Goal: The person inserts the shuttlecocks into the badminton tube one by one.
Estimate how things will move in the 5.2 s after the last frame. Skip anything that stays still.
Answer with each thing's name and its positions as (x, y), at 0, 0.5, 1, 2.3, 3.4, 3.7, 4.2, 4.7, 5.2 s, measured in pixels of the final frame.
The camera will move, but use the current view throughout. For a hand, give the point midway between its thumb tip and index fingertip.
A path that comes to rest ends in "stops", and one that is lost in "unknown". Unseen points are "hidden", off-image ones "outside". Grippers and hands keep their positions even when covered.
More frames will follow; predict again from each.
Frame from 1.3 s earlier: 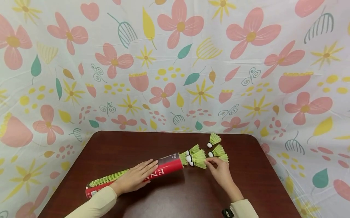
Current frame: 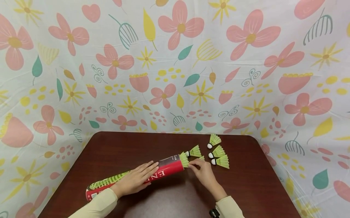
yellow shuttlecock: (201, 158) (201, 158) (201, 158) (199, 163) (201, 163) (198, 161) (192, 160) (186, 160) (185, 161)
right hand: (193, 166) (191, 168) (189, 168) (210, 161) (212, 164) (210, 163) (204, 163) (197, 164) (195, 165)

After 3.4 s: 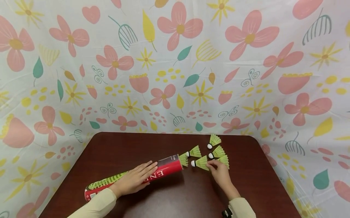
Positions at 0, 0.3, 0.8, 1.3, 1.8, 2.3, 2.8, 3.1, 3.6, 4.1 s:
yellow shuttlecock: (200, 163) (197, 161) (191, 160) (186, 160) (185, 160) stops
right hand: (212, 164) (210, 163) (203, 163) (197, 164) (195, 165) (193, 165) (190, 167) (189, 167) (190, 168) (203, 161)

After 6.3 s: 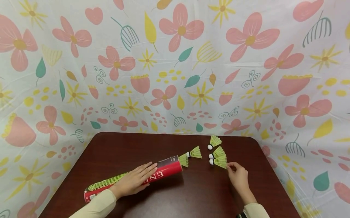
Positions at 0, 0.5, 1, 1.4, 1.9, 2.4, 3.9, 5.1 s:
yellow shuttlecock: (219, 162) (209, 161) (199, 161) (192, 163) (185, 161) stops
right hand: (232, 166) (223, 166) (214, 166) (206, 167) (196, 167) (194, 166) (187, 167) (193, 163)

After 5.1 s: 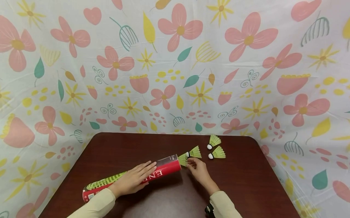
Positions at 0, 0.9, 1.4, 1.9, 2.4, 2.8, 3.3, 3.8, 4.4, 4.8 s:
right hand: (193, 162) (191, 165) (194, 164) (198, 162) (200, 161) (197, 163) (193, 165) (192, 164) (189, 166) (186, 166)

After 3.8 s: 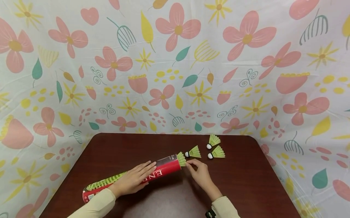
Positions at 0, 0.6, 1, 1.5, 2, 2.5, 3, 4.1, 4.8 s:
right hand: (191, 164) (188, 166) (185, 166) (185, 166) (190, 164) (202, 155) (204, 152) (203, 157) (203, 161)

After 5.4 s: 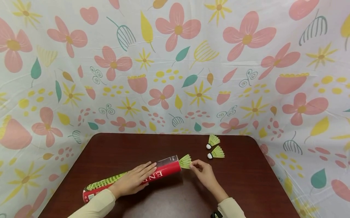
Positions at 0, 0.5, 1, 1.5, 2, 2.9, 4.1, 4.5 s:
right hand: (196, 166) (193, 167) (191, 167) (188, 167) (187, 168) (203, 155) (230, 150) (230, 154)

